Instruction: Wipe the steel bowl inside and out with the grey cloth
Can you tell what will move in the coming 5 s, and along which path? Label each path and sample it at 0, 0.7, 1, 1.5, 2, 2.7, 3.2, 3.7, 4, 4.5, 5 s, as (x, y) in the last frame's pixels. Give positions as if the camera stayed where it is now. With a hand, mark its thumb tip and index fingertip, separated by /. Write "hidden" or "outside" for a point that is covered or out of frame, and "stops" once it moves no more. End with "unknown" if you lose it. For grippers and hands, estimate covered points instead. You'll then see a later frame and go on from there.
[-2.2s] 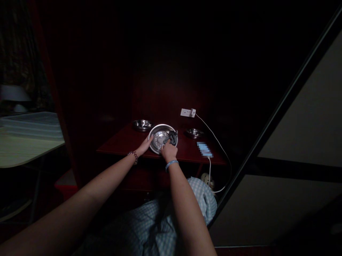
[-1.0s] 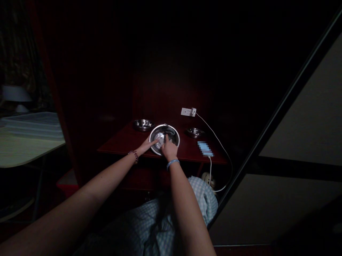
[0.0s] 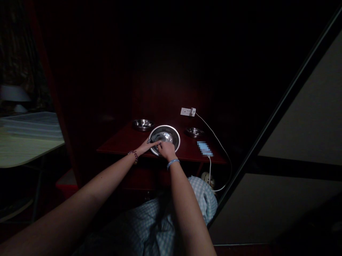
grey cloth: (156, 138) (156, 136) (156, 137) (156, 146) (155, 145) (163, 147) (164, 143) (161, 145) stops
right hand: (159, 144)/(159, 144) (157, 145)/(159, 133) (155, 146)/(156, 135) (152, 149)/(155, 139) (152, 147)/(154, 141) (162, 146)/(162, 144) (163, 143)/(164, 136) (161, 145)/(160, 141) stops

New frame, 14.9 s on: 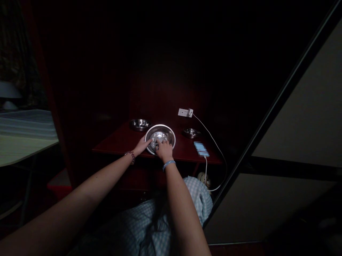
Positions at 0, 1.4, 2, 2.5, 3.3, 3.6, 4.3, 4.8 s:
grey cloth: (157, 146) (160, 134) (167, 144) (160, 141) (156, 144) (156, 145) (157, 146) (158, 143)
right hand: (157, 146)/(157, 139) (164, 140)/(159, 139) (166, 146)/(167, 144) (164, 141)/(162, 139) (159, 148)/(154, 143) (156, 149)/(155, 143) (159, 148)/(156, 141) (164, 138)/(164, 134)

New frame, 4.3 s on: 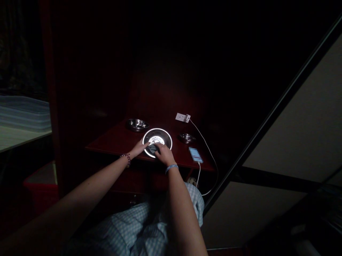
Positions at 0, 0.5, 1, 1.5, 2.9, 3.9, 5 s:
right hand: (156, 151)/(153, 144) (162, 141)/(162, 138) (159, 147)/(162, 144) (160, 147)/(159, 142) (158, 145)/(160, 148) (154, 149)/(153, 143) (147, 154)/(147, 146)

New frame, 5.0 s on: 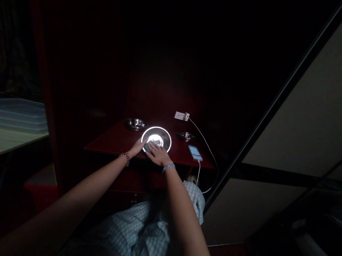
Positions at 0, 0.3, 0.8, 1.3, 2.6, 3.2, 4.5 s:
right hand: (146, 153)/(146, 145) (148, 150)/(148, 144) (146, 153)/(149, 145) (151, 146)/(153, 140) (153, 149)/(154, 141) stops

